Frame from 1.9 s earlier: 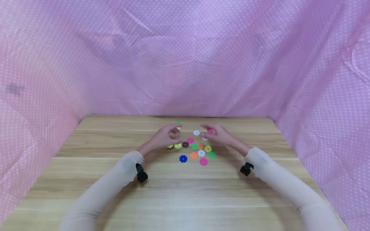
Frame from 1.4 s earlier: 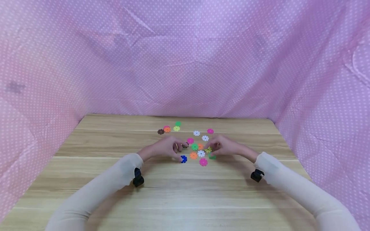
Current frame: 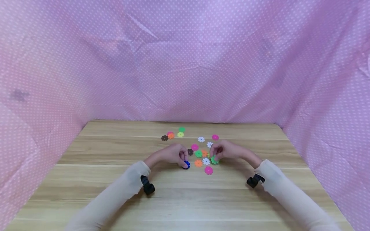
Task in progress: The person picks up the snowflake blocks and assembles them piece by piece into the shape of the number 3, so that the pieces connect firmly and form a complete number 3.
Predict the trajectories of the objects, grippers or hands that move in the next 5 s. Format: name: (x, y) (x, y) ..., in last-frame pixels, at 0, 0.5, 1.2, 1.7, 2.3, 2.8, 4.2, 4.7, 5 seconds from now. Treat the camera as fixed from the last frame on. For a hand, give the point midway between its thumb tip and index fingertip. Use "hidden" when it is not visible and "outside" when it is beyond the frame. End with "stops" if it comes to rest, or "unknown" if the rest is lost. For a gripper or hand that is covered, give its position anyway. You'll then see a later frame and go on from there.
blue snowflake block: (187, 165) (189, 137) (190, 129) (191, 128) (190, 131) (190, 132) (184, 128) stops
green snowflake block: (214, 160) (202, 136) (197, 126) (196, 127) (195, 130) (195, 131) (190, 128) stops
left hand: (186, 165) (188, 137) (188, 128) (189, 128) (189, 130) (189, 131) (183, 128) stops
right hand: (212, 160) (202, 135) (197, 126) (197, 126) (196, 131) (195, 132) (201, 154) (207, 171) (203, 170)

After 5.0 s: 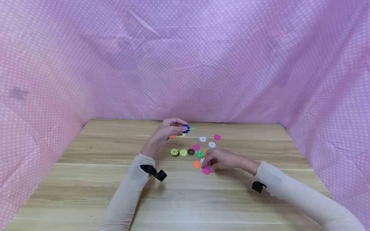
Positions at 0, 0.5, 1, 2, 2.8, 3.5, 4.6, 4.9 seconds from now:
pink snowflake block: (206, 170) (206, 167) (203, 138) (199, 121) (199, 124) (198, 126) stops
right hand: (205, 171) (204, 170) (200, 142) (196, 120) (195, 122) (196, 125) stops

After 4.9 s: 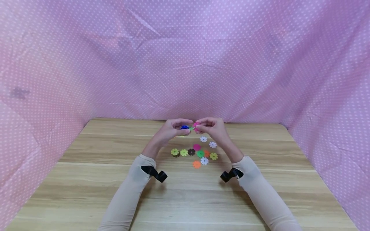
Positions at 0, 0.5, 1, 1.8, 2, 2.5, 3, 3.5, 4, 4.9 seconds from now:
blue snowflake block: (184, 128) (184, 137) (184, 136) (184, 137) (184, 137) (185, 137) (185, 136) (185, 136) (185, 134) (185, 142)
green snowflake block: (191, 129) (191, 133) (189, 132) (189, 132) (189, 132) (190, 132) (189, 131) (190, 131) (190, 130) (189, 138)
orange snowflake block: (197, 165) (197, 165) (197, 165) (197, 164) (196, 164) (197, 160) (202, 127) (200, 126) (200, 125) (198, 131)
right hand: (195, 126) (194, 129) (196, 148) (195, 165) (194, 165) (195, 160) (202, 127) (201, 127) (200, 126) (198, 132)

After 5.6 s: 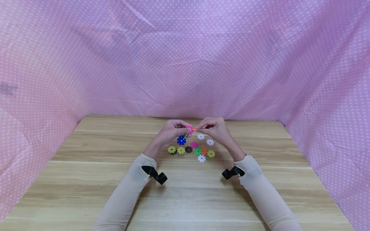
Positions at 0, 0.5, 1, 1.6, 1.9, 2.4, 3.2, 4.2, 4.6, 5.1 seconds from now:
pink snowflake block: (190, 130) (190, 130) (190, 131) (186, 126) (185, 127) (185, 128) (185, 127) (185, 127) (186, 128) (184, 125)
white snowflake block: (202, 158) (202, 158) (202, 158) (202, 158) (202, 158) (202, 158) (200, 128) (198, 126) stops
right hand: (195, 130) (195, 131) (194, 130) (199, 152) (198, 160) (200, 160) (200, 127) (199, 125) stops

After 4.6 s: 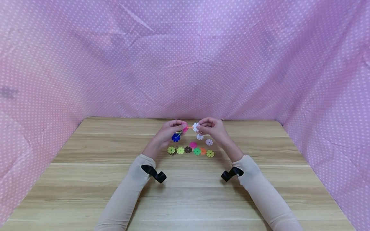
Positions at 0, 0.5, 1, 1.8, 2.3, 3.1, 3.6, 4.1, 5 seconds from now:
blue snowflake block: (176, 137) (176, 137) (175, 137) (177, 137) (176, 138) (179, 148) (181, 148) stops
green snowflake block: (180, 133) (181, 134) hidden hidden (182, 134) (180, 143) (181, 142) stops
pink snowflake block: (185, 128) (183, 125) (183, 125) (184, 124) (183, 126) (182, 138) (183, 137) stops
yellow snowflake block: (210, 153) (210, 153) (210, 153) (210, 153) (210, 153) (210, 153) (210, 153) (210, 154) (202, 129)
right hand: (197, 126) (195, 126) (196, 128) (196, 126) (195, 125) (197, 134) (207, 152) (208, 156) (201, 128)

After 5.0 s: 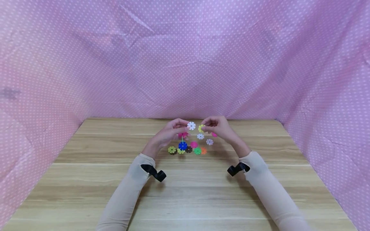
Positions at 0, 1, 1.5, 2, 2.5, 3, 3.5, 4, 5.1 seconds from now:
blue snowflake block: (183, 146) (182, 144) (181, 146) (180, 147) (182, 147) (177, 144) stops
green snowflake block: (183, 140) (182, 139) (181, 141) (180, 141) (181, 141) (177, 138) stops
pink snowflake block: (183, 135) (182, 134) (182, 134) (181, 136) (183, 135) (177, 133) stops
white snowflake block: (191, 126) (191, 124) (189, 125) (188, 126) (188, 125) (184, 122) stops
yellow snowflake block: (202, 128) (198, 124) (195, 125) (195, 126) (194, 125) (191, 124) stops
green snowflake block: (198, 151) (198, 151) (198, 151) (198, 151) (198, 151) (198, 151) (198, 151) (196, 151) (197, 127)
left hand: (187, 127) (187, 126) (187, 126) (187, 126) (188, 125) (184, 123) stops
right hand: (201, 128) (198, 125) (195, 126) (194, 128) (195, 126) (194, 125) (200, 144) (197, 152) (196, 127)

